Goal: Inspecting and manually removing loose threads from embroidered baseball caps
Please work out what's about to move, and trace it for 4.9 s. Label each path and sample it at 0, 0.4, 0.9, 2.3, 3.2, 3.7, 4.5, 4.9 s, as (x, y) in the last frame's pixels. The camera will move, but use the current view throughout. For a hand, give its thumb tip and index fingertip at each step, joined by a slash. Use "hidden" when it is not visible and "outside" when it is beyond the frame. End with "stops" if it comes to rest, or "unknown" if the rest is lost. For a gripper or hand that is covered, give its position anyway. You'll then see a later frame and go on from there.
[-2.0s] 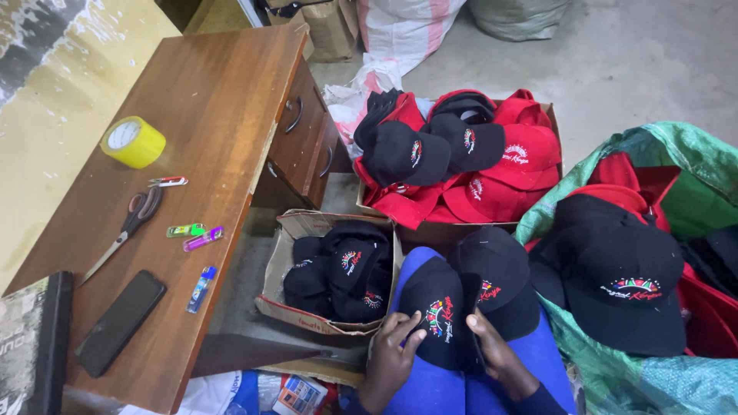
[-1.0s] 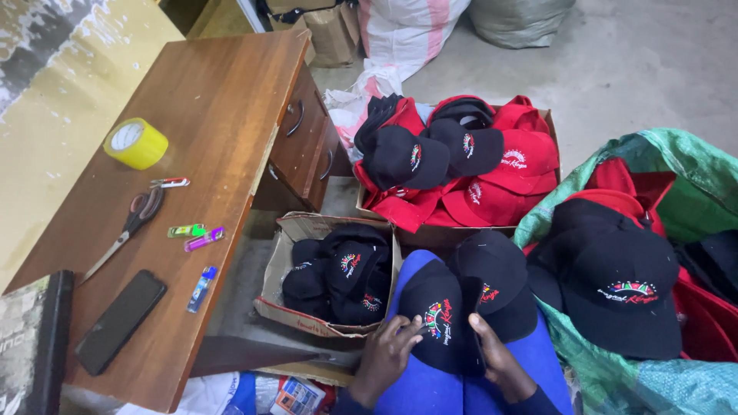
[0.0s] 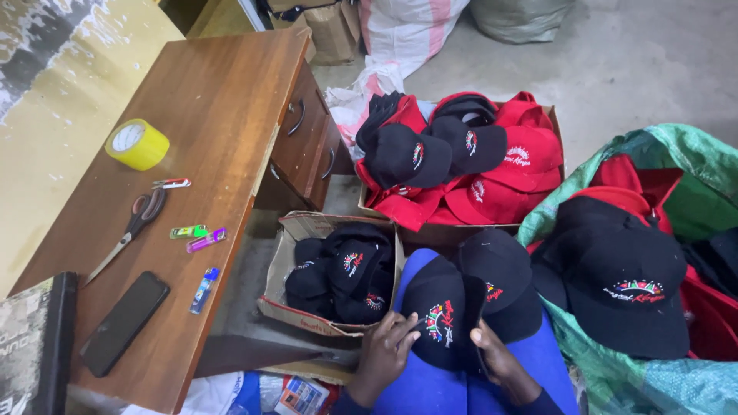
right hand: (473, 334)/(457, 308) (471, 333)/(456, 307) (468, 340)/(456, 308) (473, 317)/(459, 297) (474, 317)/(458, 300) (477, 318)/(460, 305) (475, 319)/(458, 301) (472, 326)/(460, 300)

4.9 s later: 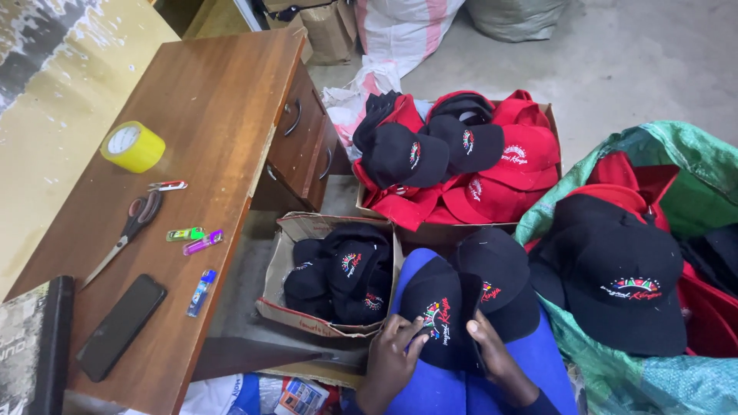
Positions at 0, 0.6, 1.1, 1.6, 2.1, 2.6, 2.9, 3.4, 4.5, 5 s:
right hand: (470, 324)/(458, 299) (475, 326)/(457, 309) (475, 341)/(458, 313) (475, 340)/(460, 313) (474, 339)/(458, 312) (473, 330)/(458, 309) (474, 329)/(458, 307) (471, 333)/(455, 310) (471, 341)/(460, 302) (467, 342)/(460, 300)

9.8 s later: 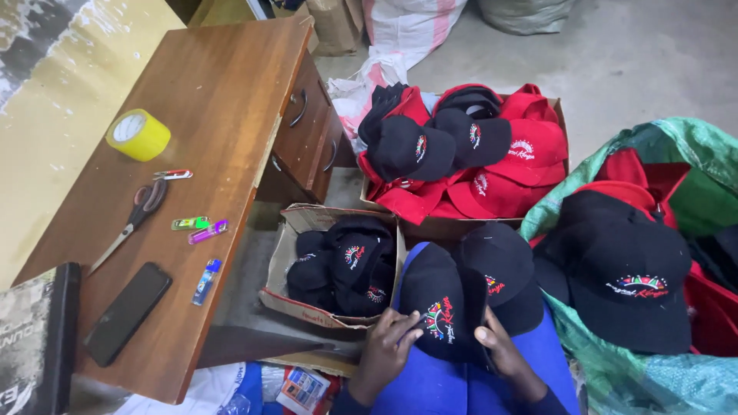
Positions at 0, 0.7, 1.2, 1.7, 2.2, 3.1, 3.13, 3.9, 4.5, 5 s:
right hand: (479, 332)/(469, 296) (477, 335)/(468, 295) (479, 333)/(469, 298) (474, 335)/(464, 297) (474, 336)/(466, 297) (480, 340)/(470, 302) (480, 340)/(469, 302) (479, 344)/(466, 303) stops

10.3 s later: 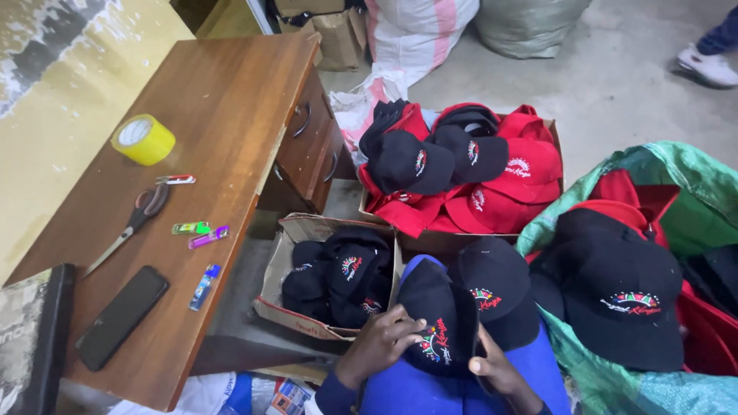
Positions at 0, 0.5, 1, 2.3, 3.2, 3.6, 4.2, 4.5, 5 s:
left hand: (417, 338)/(423, 325) (424, 336)/(429, 323) (436, 338)/(437, 321) (437, 342)/(437, 327) (428, 338)/(434, 321) (431, 339)/(432, 322) (424, 321)/(417, 285) (415, 322)/(416, 295) (393, 296)/(399, 293)
right hand: (470, 363)/(467, 312) (478, 362)/(475, 305) (472, 359)/(468, 305) (477, 347)/(476, 300) (473, 352)/(474, 303) (481, 344)/(478, 304) (486, 335)/(472, 308) (480, 326)/(470, 311) (476, 338)/(467, 317)

